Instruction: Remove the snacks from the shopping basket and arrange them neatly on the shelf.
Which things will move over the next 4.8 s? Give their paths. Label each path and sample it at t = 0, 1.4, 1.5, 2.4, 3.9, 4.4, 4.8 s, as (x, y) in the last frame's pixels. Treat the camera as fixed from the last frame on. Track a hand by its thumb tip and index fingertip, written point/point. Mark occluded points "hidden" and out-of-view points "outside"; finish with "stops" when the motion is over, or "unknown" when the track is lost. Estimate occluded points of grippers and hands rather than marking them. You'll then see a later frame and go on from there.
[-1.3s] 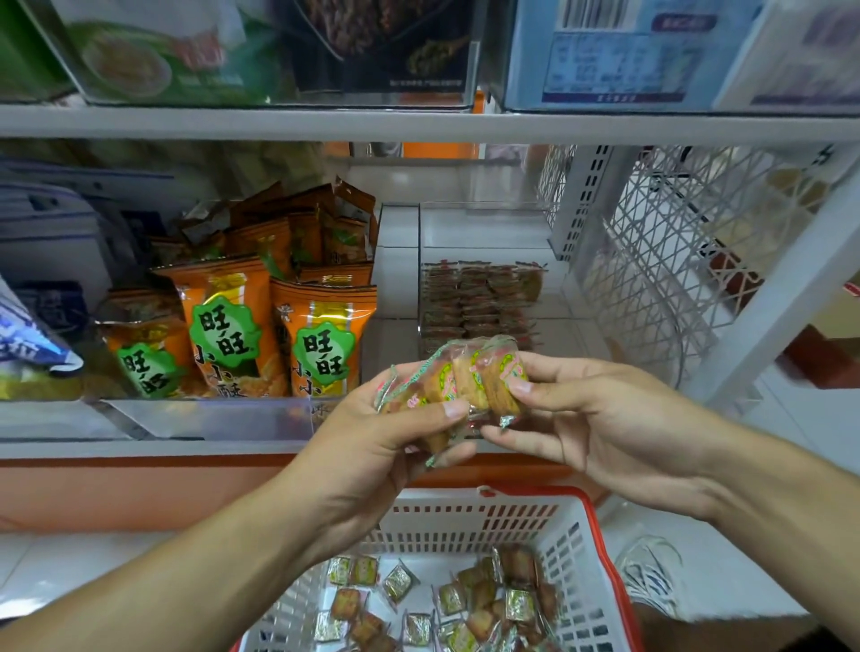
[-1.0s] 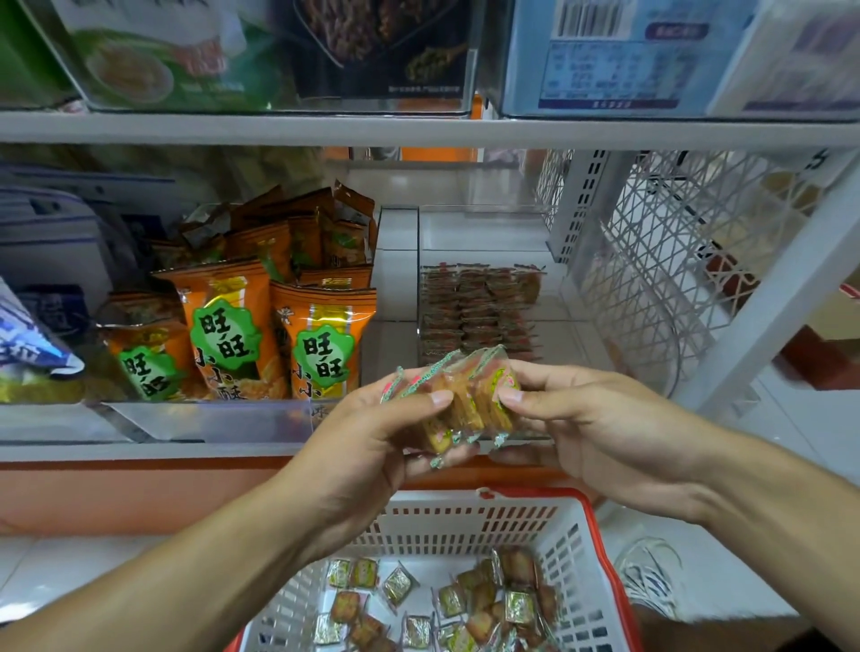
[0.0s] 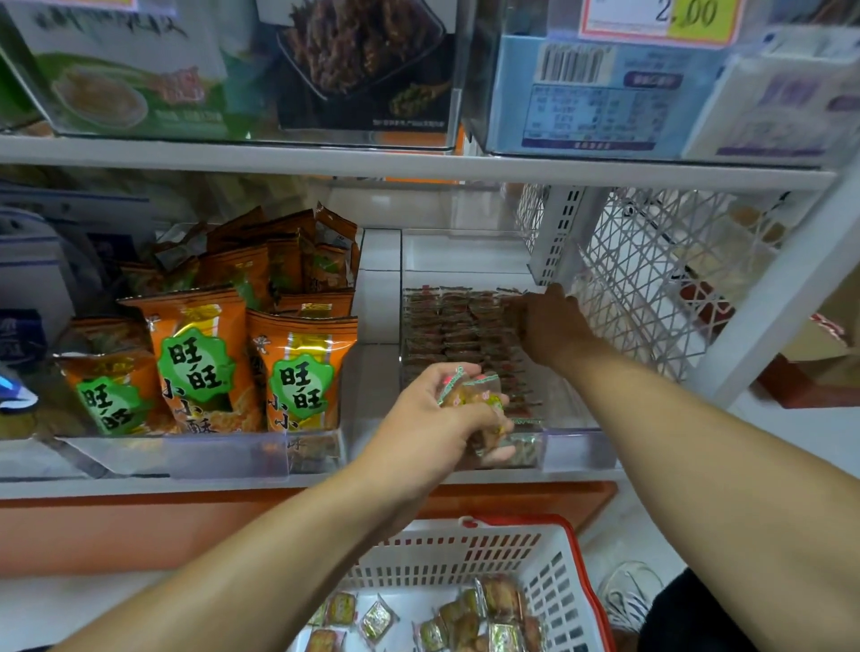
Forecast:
handful of wrapped snack cakes: (476, 401) (462, 400) (445, 399) (536, 347) hidden hidden hidden
left hand: (500, 421)/(487, 371) (453, 399)/(485, 383) (438, 365)/(473, 372) (516, 495)/(510, 382) (477, 497)/(488, 452) outside outside
right hand: (535, 332)/(525, 310) (498, 298)/(473, 274) (466, 323)/(448, 309) (525, 364)/(538, 335) (534, 301)/(504, 269) outside/(468, 636) outside/(405, 623)

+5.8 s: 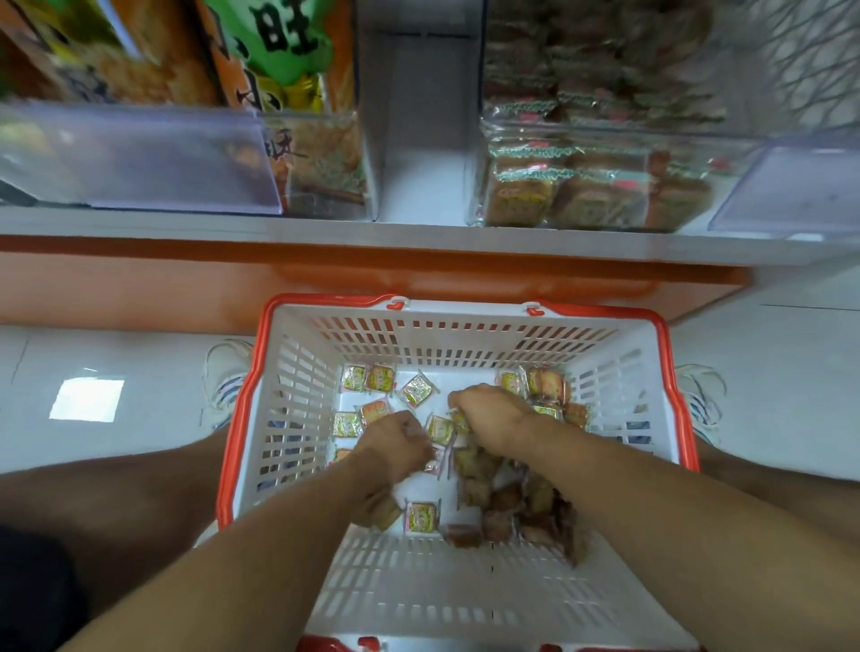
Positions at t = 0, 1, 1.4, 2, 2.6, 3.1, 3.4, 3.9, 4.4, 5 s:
small stack of wrapped snack cakes: (465, 419) hidden outside outside outside outside (730, 32) hidden hidden hidden
handful of wrapped snack cakes: (419, 450) (516, 248) (519, 235) (551, 201) (491, 143) (564, 124) (626, 149) (608, 163) (594, 59) outside
left hand: (425, 444)/(421, 443) (569, 170)/(642, 183) (573, 89)/(636, 178) outside/(709, 108) (602, 98)/(569, 86) (707, 96)/(628, 97) (754, 139)/(691, 121) (734, 140)/(679, 137) (769, 138)/(688, 41) (601, 80)/outside

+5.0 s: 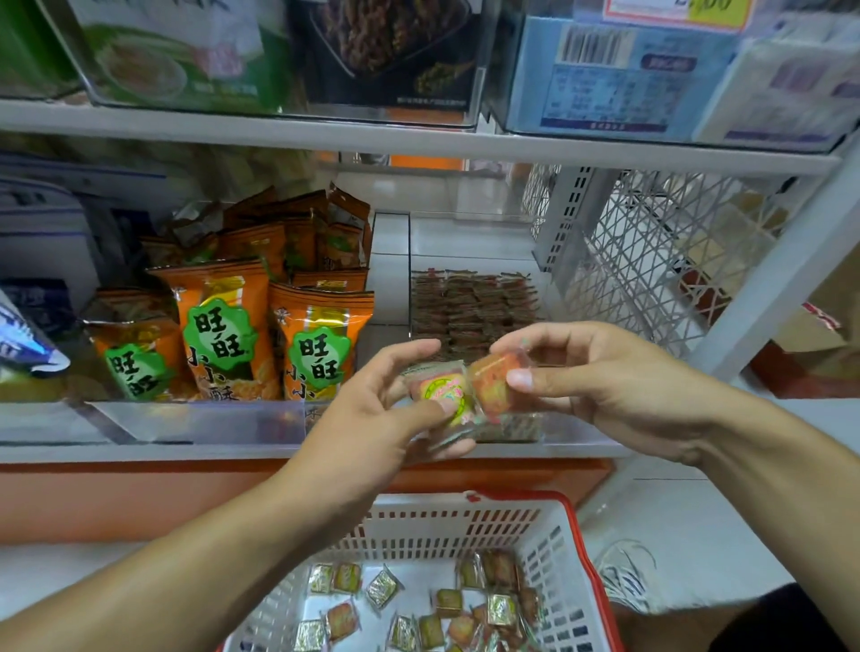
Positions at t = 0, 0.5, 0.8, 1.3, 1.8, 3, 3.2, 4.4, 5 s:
handful of wrapped snack cakes: (464, 393) (460, 385) (469, 393) (477, 411) (478, 391) (546, 348) (542, 358) hidden hidden
left hand: (450, 406)/(448, 349) (445, 388)/(444, 355) (460, 394)/(432, 345) (451, 363)/(452, 387) (445, 350)/(471, 381) (503, 466)/(504, 368) (500, 475)/(506, 378) (450, 538)/(460, 492) outside/(381, 616)
right hand: (518, 388)/(493, 358) (511, 383)/(483, 377) (511, 421)/(491, 344) (502, 447)/(468, 368) (507, 423)/(499, 378) (540, 369)/(547, 330) (548, 381)/(547, 338) (527, 342)/(513, 331) outside/(430, 582)

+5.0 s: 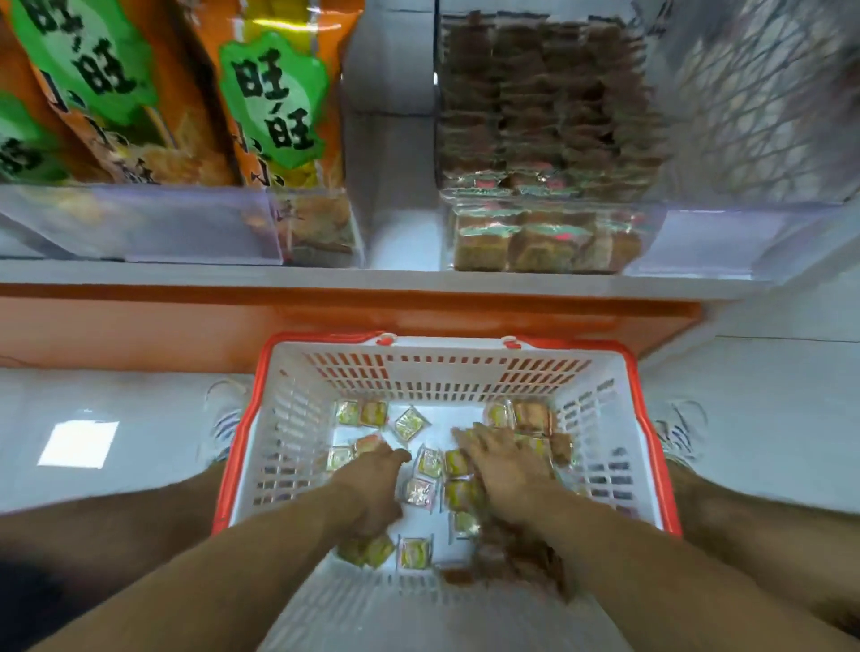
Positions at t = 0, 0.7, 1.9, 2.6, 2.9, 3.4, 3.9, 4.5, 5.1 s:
small stack of wrapped snack cakes: hidden (449, 474) outside outside outside (682, 18) (612, 111) (601, 83) (725, 73)
handful of wrapped snack cakes: hidden (425, 477) (501, 183) (550, 69) (593, 98) (540, 137) (521, 162) (552, 184) (515, 181)
left hand: (399, 507)/(407, 448) (431, 508)/(430, 474) (579, 35)/(609, 107) outside (674, 75)/(682, 47) (576, 78)/(570, 93) (630, 221)/(596, 111) (524, 214)/(604, 137) (523, 195)/(547, 143)
right hand: (481, 488)/(457, 422) (448, 493)/(435, 460) unknown

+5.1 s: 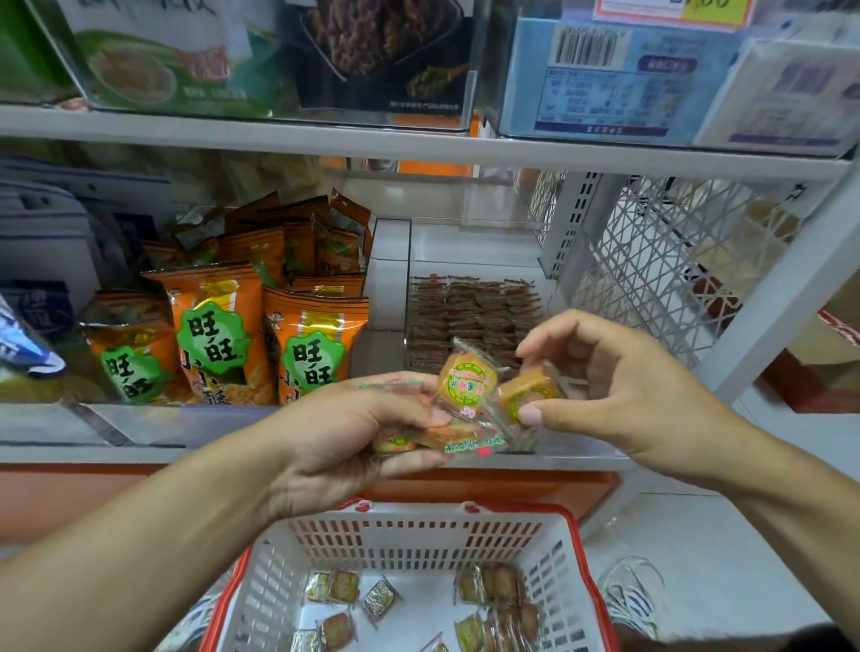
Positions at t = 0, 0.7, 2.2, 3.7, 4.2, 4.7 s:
small stack of wrapped snack cakes: (524, 393) (501, 386) (555, 376) hidden hidden hidden
handful of wrapped snack cakes: (446, 419) (449, 434) (475, 439) (453, 394) (473, 386) (468, 393)
left hand: (448, 432)/(464, 395) (469, 447)/(485, 408) (482, 447)/(494, 403) (447, 355)/(471, 369) (444, 379)/(472, 346) (429, 355)/(465, 354)
right hand: (526, 425)/(523, 362) (511, 394)/(488, 356) (550, 387)/(555, 360) (471, 398)/(462, 364) (505, 376)/(483, 357) (490, 413)/(477, 376)

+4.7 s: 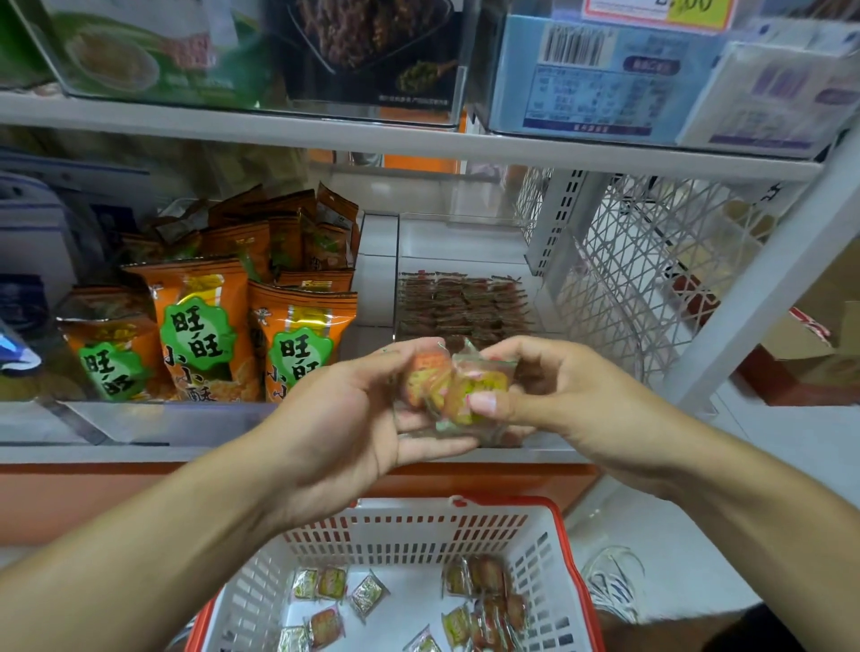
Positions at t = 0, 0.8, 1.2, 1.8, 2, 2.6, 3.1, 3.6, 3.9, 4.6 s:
handful of wrapped snack cakes: (457, 387) (551, 388) (553, 393) hidden hidden hidden hidden hidden hidden hidden
single wrapped snack cake: hidden (445, 402) (459, 399) (507, 363) (563, 335) (567, 391) hidden hidden hidden hidden
left hand: (419, 350)/(454, 349) (431, 361)/(470, 376) (467, 413)/(474, 371) (489, 438)/(481, 315) (498, 472)/(508, 364) (493, 482)/(505, 389) (494, 479)/(508, 389) (494, 480)/(506, 398) (493, 479)/(507, 400) (551, 453)/(532, 393)
right hand: (479, 406)/(465, 371) (559, 389)/(541, 373) (570, 392)/(546, 386) (505, 374)/(482, 334) (559, 345)/(562, 311) (569, 382)/(573, 395) (543, 400)/(553, 405) (537, 398)/(566, 407) (540, 401)/(546, 407) (563, 406)/(556, 415)

